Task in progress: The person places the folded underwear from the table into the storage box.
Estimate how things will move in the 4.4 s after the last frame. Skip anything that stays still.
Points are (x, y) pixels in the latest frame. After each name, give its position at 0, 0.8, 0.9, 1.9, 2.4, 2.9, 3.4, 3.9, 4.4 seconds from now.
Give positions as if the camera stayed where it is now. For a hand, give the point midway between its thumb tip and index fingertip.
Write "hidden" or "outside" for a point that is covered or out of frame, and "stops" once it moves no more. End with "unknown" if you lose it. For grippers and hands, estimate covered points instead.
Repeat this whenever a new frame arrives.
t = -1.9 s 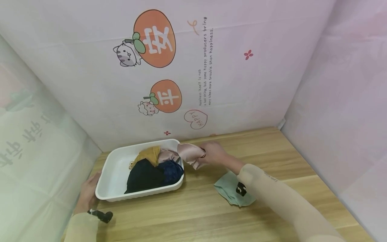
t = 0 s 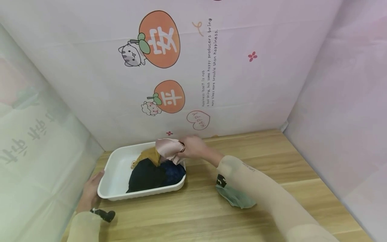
pink satin folded underwear: (170, 149) (157, 147) (155, 147) (139, 148) (130, 148) (124, 151) (128, 167) stops
right hand: (184, 152) (171, 149) (170, 149) (152, 150) (144, 150) (137, 152) (134, 149) (145, 147) (155, 145)

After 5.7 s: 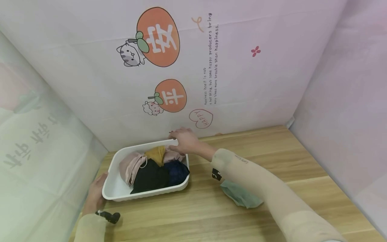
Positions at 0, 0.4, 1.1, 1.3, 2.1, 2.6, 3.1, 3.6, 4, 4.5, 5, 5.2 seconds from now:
right hand: (172, 143) (180, 142) (195, 143) (199, 143) (211, 145) (219, 147) (223, 148) (223, 149) (224, 150) (226, 152) (231, 153) (232, 154)

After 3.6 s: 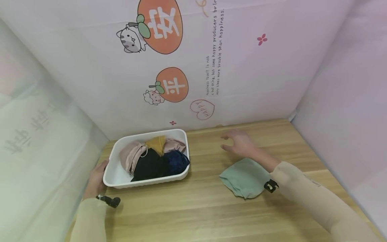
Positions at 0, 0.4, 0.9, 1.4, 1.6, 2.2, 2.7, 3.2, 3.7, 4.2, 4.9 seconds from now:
right hand: (225, 142) (226, 142) (228, 144) (232, 146) (234, 147) (241, 149) (244, 152) (251, 155) (252, 156) (253, 156) (255, 157)

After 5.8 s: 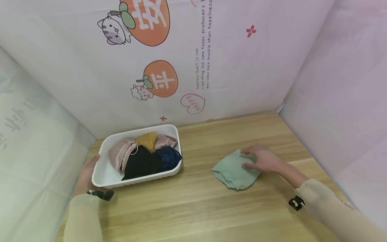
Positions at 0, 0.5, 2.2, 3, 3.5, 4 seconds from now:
mint green folded underwear: (237, 170) (237, 171) (231, 175) (224, 169) (210, 159) (195, 150)
right hand: (246, 158) (245, 164) (246, 172) (239, 166) (226, 158) (211, 149)

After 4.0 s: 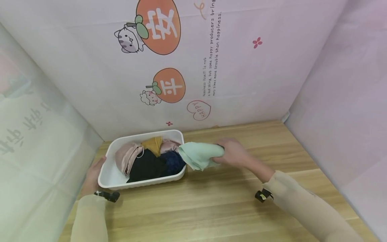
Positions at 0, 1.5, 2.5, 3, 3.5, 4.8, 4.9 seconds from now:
mint green folded underwear: (200, 155) (152, 151) (132, 157) (127, 158) (124, 161) (129, 166) (129, 166)
right hand: (217, 154) (170, 149) (151, 154) (145, 155) (142, 159) (154, 154) (161, 152)

